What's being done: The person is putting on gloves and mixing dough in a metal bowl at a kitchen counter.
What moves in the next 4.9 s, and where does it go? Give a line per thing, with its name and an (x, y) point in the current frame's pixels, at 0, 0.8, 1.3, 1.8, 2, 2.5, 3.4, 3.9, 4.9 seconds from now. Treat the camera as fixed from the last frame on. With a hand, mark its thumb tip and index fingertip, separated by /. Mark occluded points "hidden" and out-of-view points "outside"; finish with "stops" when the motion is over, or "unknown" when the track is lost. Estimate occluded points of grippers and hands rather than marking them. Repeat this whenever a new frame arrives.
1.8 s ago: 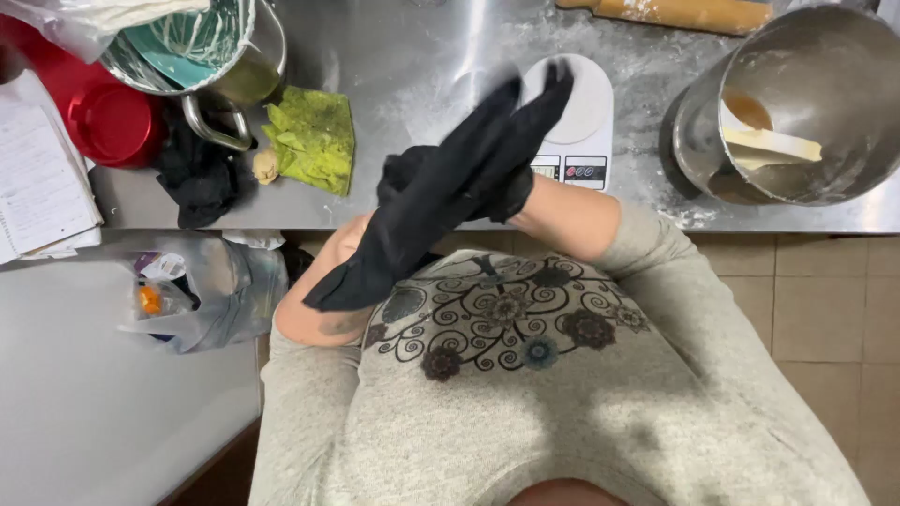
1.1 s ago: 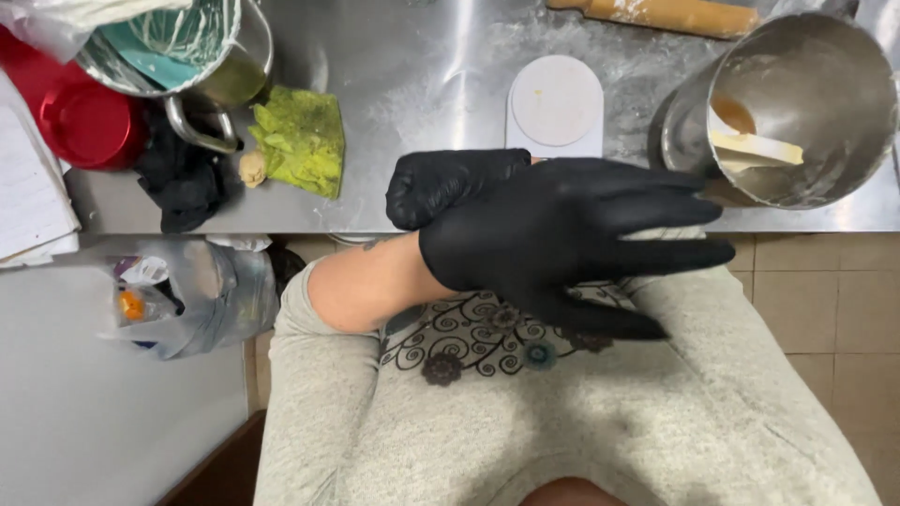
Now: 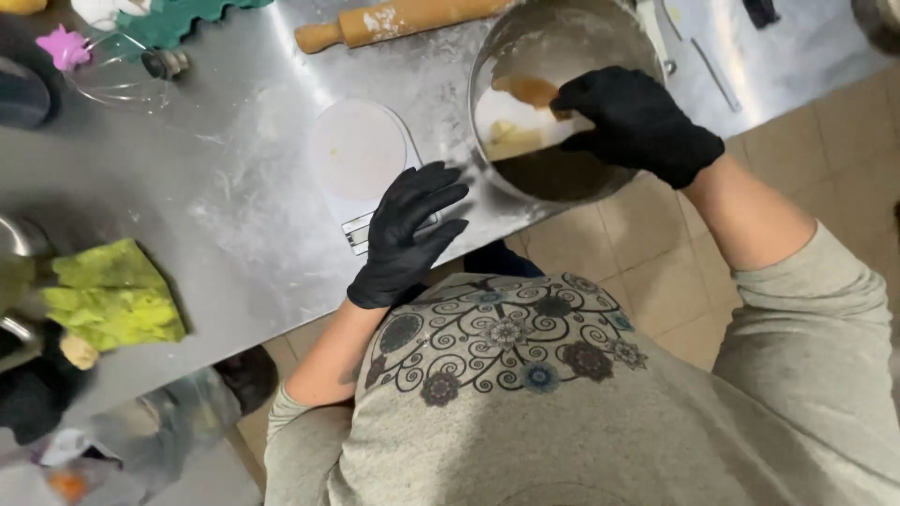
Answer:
steel mixing bowl: (565, 101) (514, 129) (504, 141) (377, 183) (377, 183) (375, 182) (364, 184) (363, 189) (374, 184)
butter and sugar dough: (523, 121) (529, 141) (585, 138) (584, 142) (581, 142) (590, 141) (584, 148) (599, 148) (602, 150)
left hand: (465, 223)/(466, 191) (508, 226)/(486, 156) (524, 221)/(509, 157) (528, 226)/(512, 164) (527, 223)/(509, 163) (528, 222)/(510, 164) (527, 226)/(510, 172) (533, 226)/(517, 171) (532, 224)/(521, 156)
right hand: (575, 135)/(564, 101) (511, 137)/(510, 113) (524, 122)/(517, 119) (523, 147)/(517, 124) (521, 144)/(519, 124) (531, 139)/(545, 119) (526, 147)/(538, 114) (533, 152)/(533, 127) (545, 147)/(537, 132)

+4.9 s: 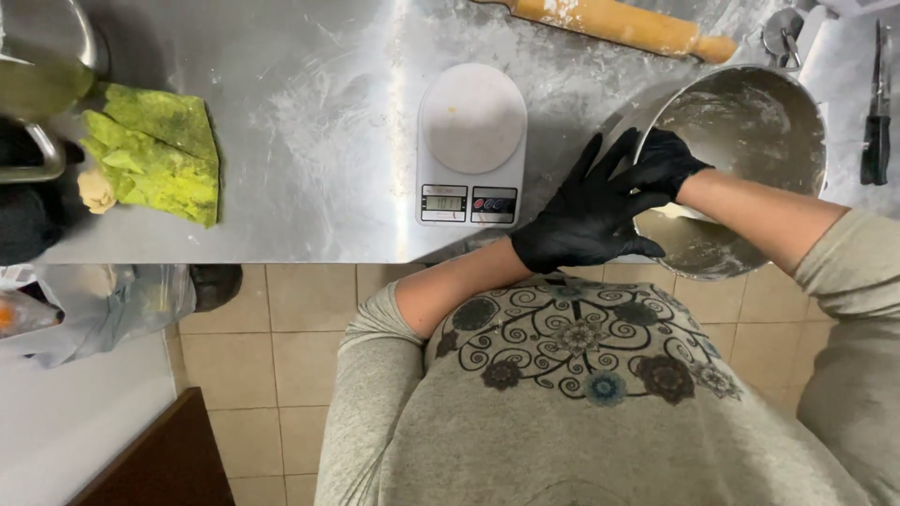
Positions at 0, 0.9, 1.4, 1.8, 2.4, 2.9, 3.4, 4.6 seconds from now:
butter and sugar dough: (678, 209) (687, 203) (694, 203) stops
right hand: (628, 186)/(626, 169) (635, 180)/(631, 166) (659, 186)/(654, 160) (646, 179)/(638, 166) (644, 181)/(650, 174) (655, 171)/(662, 163) (661, 177)/(656, 169) (671, 167)/(663, 157)

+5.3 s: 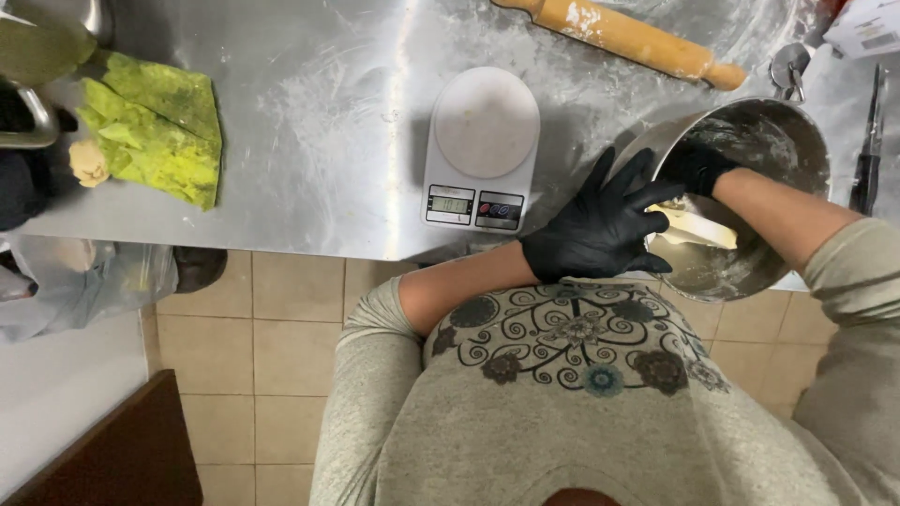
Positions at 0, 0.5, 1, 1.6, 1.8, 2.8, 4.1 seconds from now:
steel mixing bowl: (726, 198) (737, 218) (735, 213) (732, 204) (733, 206) (731, 220) (724, 209)
butter and sugar dough: (686, 222) (693, 238) (688, 229) (684, 222) (687, 230) (682, 236) (671, 179)
left hand: (662, 277)/(660, 232) (665, 282)/(667, 236) (663, 283)/(657, 242) (658, 278)/(645, 243) (656, 281)/(641, 244) (652, 279)/(643, 244) (651, 278)/(668, 228)
right hand: (658, 190)/(659, 188) (633, 190)/(624, 182) (679, 187)/(676, 179) (656, 189)/(643, 182) (639, 199)/(635, 190) (647, 206)/(649, 206) (637, 217)/(634, 210)

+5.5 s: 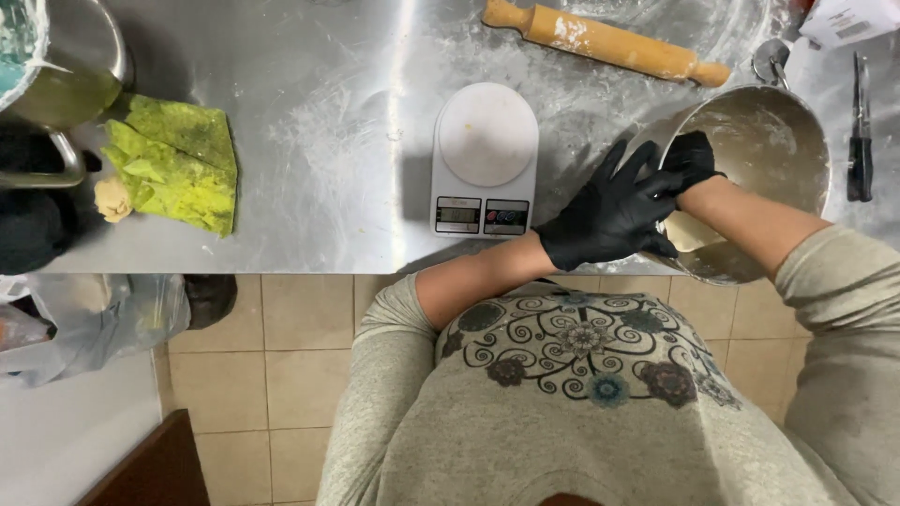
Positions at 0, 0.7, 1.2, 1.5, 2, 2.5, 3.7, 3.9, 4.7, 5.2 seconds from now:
steel mixing bowl: (731, 184) (741, 185) (732, 186) (746, 187) (738, 192) (736, 206) (733, 199) (729, 195) (746, 195) (743, 191)
butter and sugar dough: (681, 225) (690, 230) (692, 230) (692, 232) (657, 208) (641, 228) (669, 174) (653, 189) (643, 231) (653, 228)
left hand: (665, 248)/(675, 208) (669, 251)/(662, 221) (673, 261)/(696, 195) (674, 255)/(672, 219) (667, 255)/(652, 217) (662, 266)/(647, 231) (656, 258)/(637, 230) (653, 255)/(635, 228) (668, 268)/(660, 224) (668, 264)/(650, 229)
right hand: (643, 168)/(638, 155) (648, 182)/(650, 162) (647, 200)/(642, 171) (655, 200)/(667, 187) (671, 187)/(675, 178) (616, 216)/(639, 197) (660, 233)/(665, 191) (667, 251)/(648, 219) (642, 214)/(648, 194) (649, 195)/(647, 182)

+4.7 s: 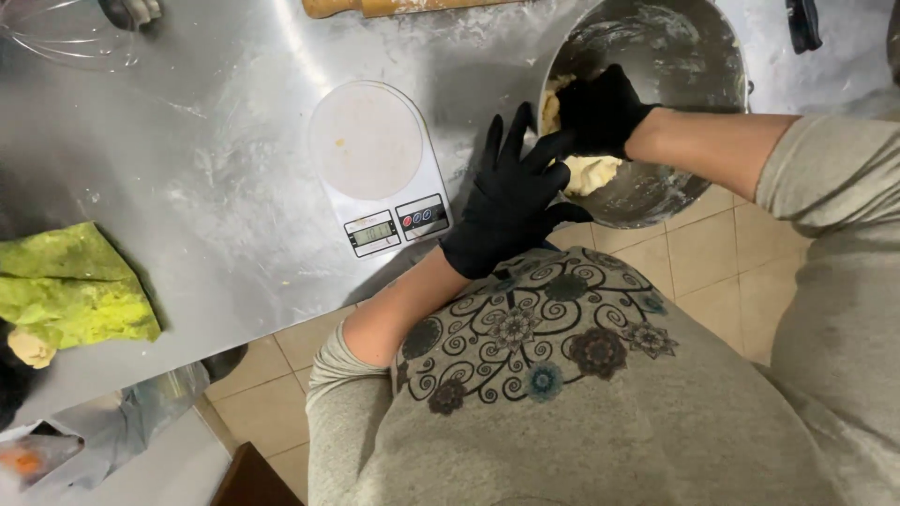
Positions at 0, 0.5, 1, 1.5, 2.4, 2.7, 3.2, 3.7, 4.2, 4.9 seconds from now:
butter and sugar dough: (579, 157) (598, 142) (587, 117) (609, 135) (616, 130) (622, 128) (601, 108) (621, 138) (596, 110) (617, 106)
left hand: (584, 218)/(563, 172) (581, 216)/(554, 182) (584, 214)/(552, 178) (584, 217)/(559, 182) (584, 224)/(559, 186) (585, 227)/(559, 186) (581, 221)/(572, 153) (586, 226)/(555, 185) (583, 213)/(568, 156) (587, 217)/(580, 146)
right hand: (572, 140)/(574, 114) (582, 108)/(578, 94) (594, 158)/(605, 118) (592, 111)/(600, 98) (620, 125)/(610, 99) (621, 113)/(612, 100) (600, 155)/(598, 149) (585, 149)/(590, 144) (600, 138)/(598, 130) (609, 150)/(601, 147)

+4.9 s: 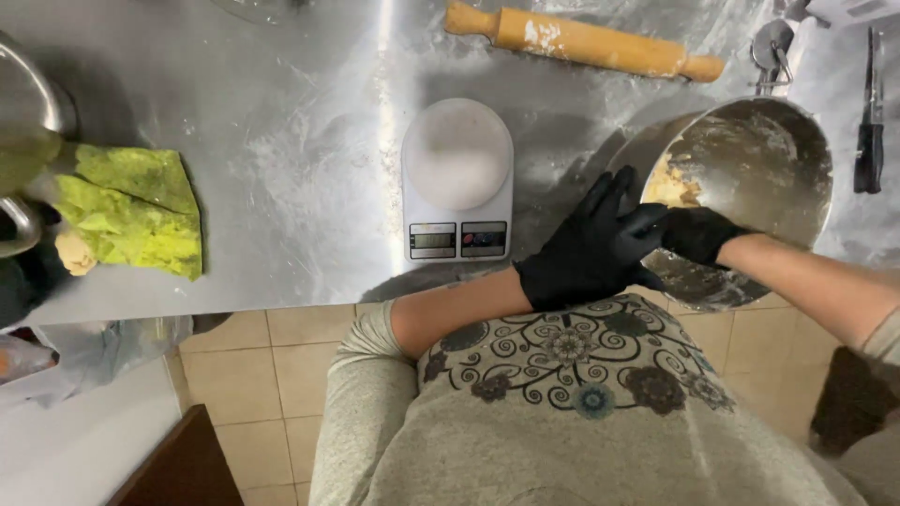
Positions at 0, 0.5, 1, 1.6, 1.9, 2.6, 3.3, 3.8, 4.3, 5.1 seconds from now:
steel mixing bowl: (723, 202) (723, 199) (724, 183) (730, 193) (733, 197) (720, 181) (734, 184) (721, 165) (721, 181) (724, 188)
butter and sugar dough: (671, 193) (669, 204) (665, 185) (666, 190) (673, 184) (655, 157) (665, 155) (654, 146) (642, 155) (645, 189)
left hand: (656, 280)/(666, 216) (655, 285)/(633, 244) (656, 267)/(645, 223) (658, 273)/(660, 225) (660, 284)/(675, 204) (644, 259)/(657, 203) (652, 270)/(672, 199) (643, 249)/(663, 192) (636, 263)/(649, 197) (621, 211)/(650, 182)
right hand: (655, 229)/(646, 224) (644, 217)/(658, 212) (653, 253)/(645, 247) (653, 242)/(654, 237) (641, 232)/(641, 232) (635, 228)/(625, 213) (619, 206)/(631, 202) (607, 214)/(598, 202) (599, 212)/(597, 209) (656, 125)/(648, 105)

